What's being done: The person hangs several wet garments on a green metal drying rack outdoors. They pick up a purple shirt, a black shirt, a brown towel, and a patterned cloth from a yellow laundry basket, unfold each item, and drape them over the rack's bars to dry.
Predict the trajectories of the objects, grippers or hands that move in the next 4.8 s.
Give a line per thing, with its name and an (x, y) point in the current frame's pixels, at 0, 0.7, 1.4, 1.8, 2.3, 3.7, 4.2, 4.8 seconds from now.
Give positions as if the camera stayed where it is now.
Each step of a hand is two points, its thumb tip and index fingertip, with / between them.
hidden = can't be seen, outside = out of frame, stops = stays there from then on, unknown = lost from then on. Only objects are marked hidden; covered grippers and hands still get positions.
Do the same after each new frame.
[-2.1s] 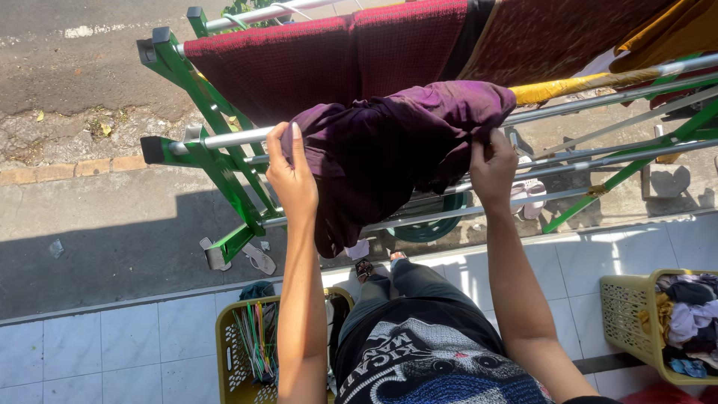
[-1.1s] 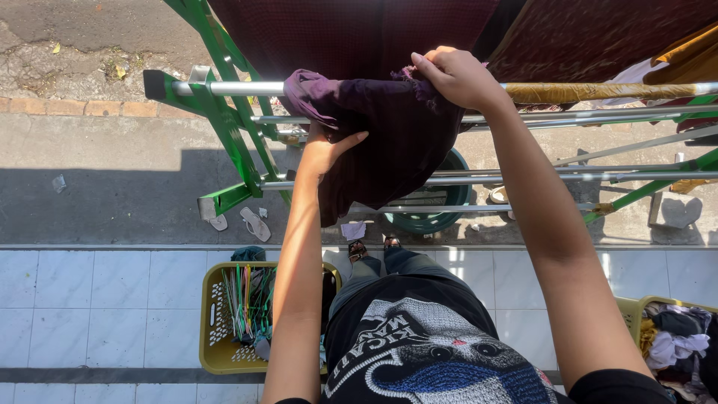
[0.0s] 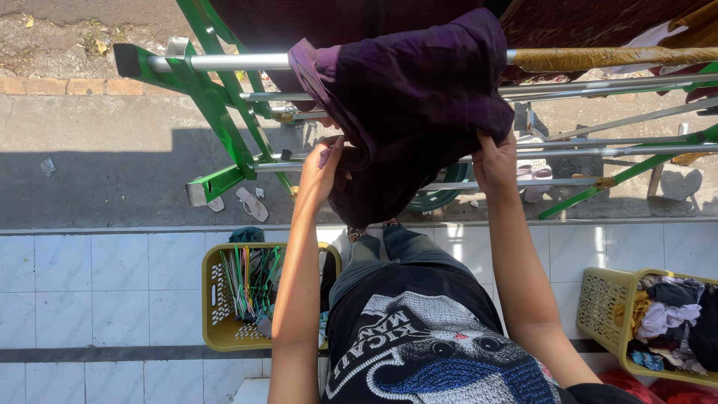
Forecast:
purple shirt: (404, 107) (408, 108) (412, 89) (417, 85) (492, 81) (384, 96) (434, 80) (399, 88)
left hand: (341, 143)/(346, 141) (401, 156)/(411, 145) (373, 150)/(348, 119) (359, 97)/(354, 85) (405, 84)/(391, 53) (301, 129)/(288, 127) (360, 103)/(357, 83) (330, 139)/(329, 126)
right hand: (480, 123)/(481, 108) (404, 196)/(407, 166) (446, 139)/(449, 110) (485, 80)/(485, 72) (662, 38)/(656, 32) (453, 131)/(466, 109) (558, 81)/(542, 70) (397, 151)/(411, 131)

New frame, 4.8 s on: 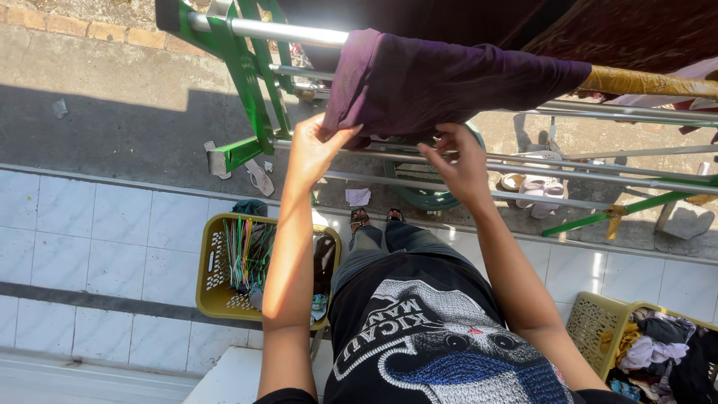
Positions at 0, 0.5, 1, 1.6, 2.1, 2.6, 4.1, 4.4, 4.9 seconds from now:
purple shirt: (438, 84) (441, 81) (445, 83) (449, 85) (408, 75) (389, 84) (406, 80) (402, 84) (398, 81)
left hand: (358, 127)/(359, 113) (355, 147)/(319, 126) (330, 109)/(324, 89) (366, 59)/(344, 46) (221, 38)/(238, 33) (265, 44)/(259, 47) (211, 42)/(211, 23) (307, 44)/(306, 15) (265, 30)/(261, 11)
right hand: (423, 149)/(439, 130) (397, 95)/(387, 82) (392, 127)/(395, 103) (539, 100)/(567, 93) (595, 43)/(590, 43) (553, 63)/(547, 64) (591, 69)/(589, 78) (552, 70)/(552, 79) (556, 73)/(567, 73)

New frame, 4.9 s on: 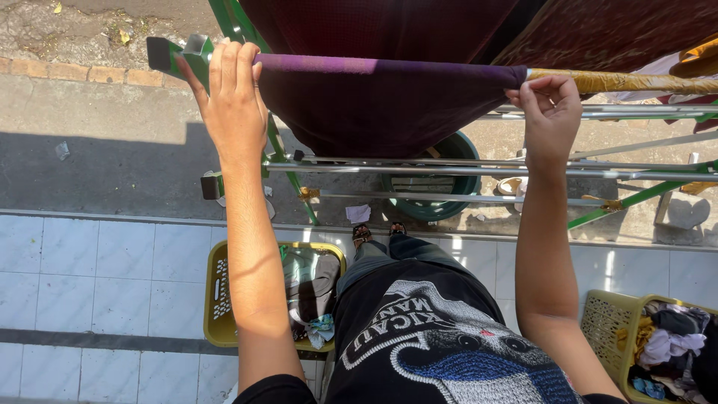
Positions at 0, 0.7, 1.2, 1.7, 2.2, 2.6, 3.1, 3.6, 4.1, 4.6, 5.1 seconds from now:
purple shirt: (381, 101) (489, 77) (489, 77) (489, 77) (489, 77) (489, 77) (489, 77) hidden hidden hidden hidden
black long-sleeved shirt: (709, 359) (709, 359) (709, 359) (709, 359) (709, 359) (709, 359) outside outside outside outside outside
left hand: (256, 66)/(251, 50) (486, 207)/(505, 168) (673, 321)/(712, 292) outside outside outside outside outside outside outside outside
right hand: (525, 83)/(535, 82) (497, 197)/(536, 172) (688, 323)/outside outside outside outside outside outside outside outside outside

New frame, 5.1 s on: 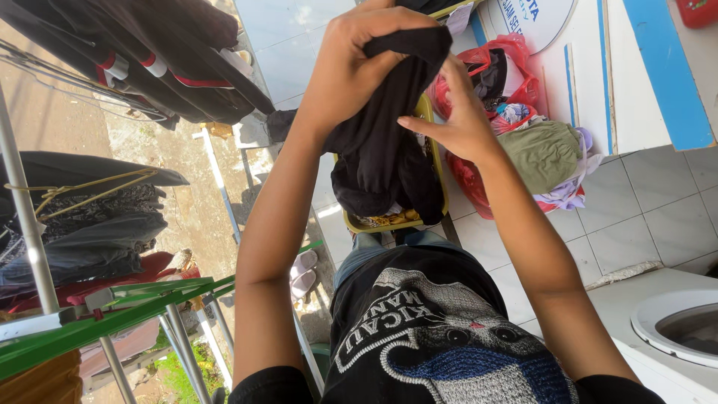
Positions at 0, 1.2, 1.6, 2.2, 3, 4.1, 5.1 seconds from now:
black long-sleeved shirt: (381, 135) (406, 166) (405, 165) (443, 146) (409, 149) (456, 154) (420, 168)
left hand: (402, 53)/(421, 26) (413, 134)/(419, 111) (440, 105)/(439, 89) (349, 140)/(357, 126) (337, 133)/(331, 126) (289, 154)/(291, 143) (385, 167)/(378, 159)
right hand: (409, 118)/(429, 71) (468, 115)/(463, 95) (443, 132)/(451, 94) (641, 96)/(651, 81) (590, 116)/(581, 118) (632, 112)/(639, 100) (473, 146)/(474, 149)

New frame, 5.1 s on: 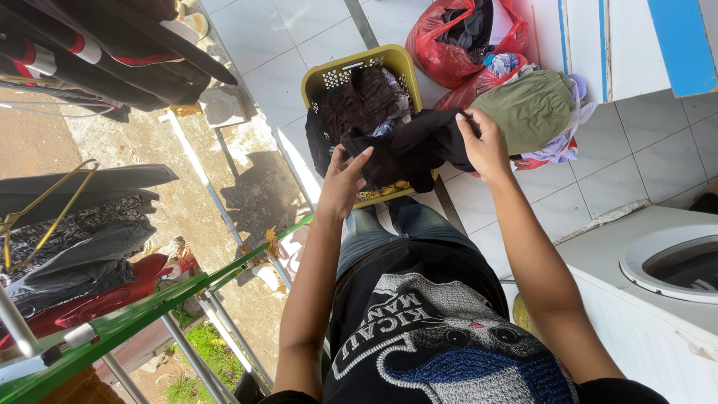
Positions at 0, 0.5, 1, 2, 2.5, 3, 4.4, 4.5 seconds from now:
black long-sleeved shirt: (404, 148) (400, 144) (398, 144) (424, 182) (417, 132) (413, 145) (396, 140) (386, 142)
left hand: (365, 155)/(357, 145) (396, 161)/(370, 137) (396, 172)/(368, 147) (365, 174)/(364, 164) (129, 23)/(154, 20) (402, 151)/(378, 75) (391, 122)/(422, 86) (356, 125)/(380, 95)
right hand: (459, 120)/(460, 122) (416, 149)/(407, 137) (411, 157)/(408, 146) (534, 249)/(540, 249) (584, 152)/(581, 141) (448, 113)/(437, 109) (418, 141)/(419, 133) (421, 136)/(423, 136)

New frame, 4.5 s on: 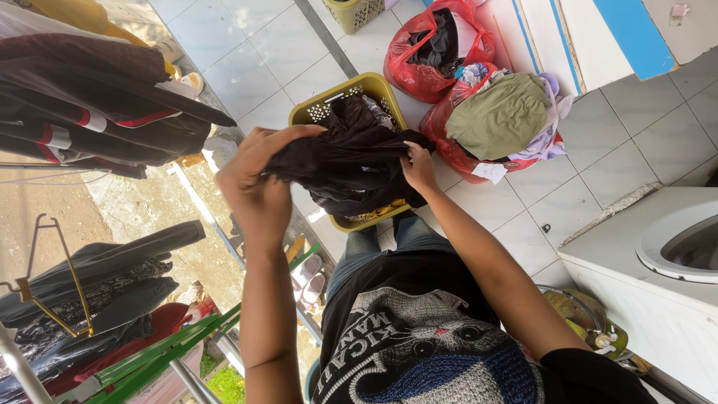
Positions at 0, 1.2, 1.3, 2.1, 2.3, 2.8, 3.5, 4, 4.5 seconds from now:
black long-sleeved shirt: (353, 166) (359, 173) (357, 172) (353, 180) (348, 179) (346, 170) (300, 103) (281, 104) (430, 108)
left hand: (296, 160)/(307, 132) (345, 142)/(342, 100) (345, 131)/(338, 86) (348, 123)/(345, 98) (332, 127)/(332, 86) (316, 118)/(313, 81) (74, 126)/(69, 91) (68, 98)/(26, 76) (315, 150)/(305, 150)
right hand: (398, 154)/(400, 153) (389, 140)/(394, 130) (391, 141)/(396, 130) (380, 149)/(388, 139) (376, 144)/(386, 137) (370, 145)/(375, 139) (519, 5)/outside (467, 72)/(502, 25) outside

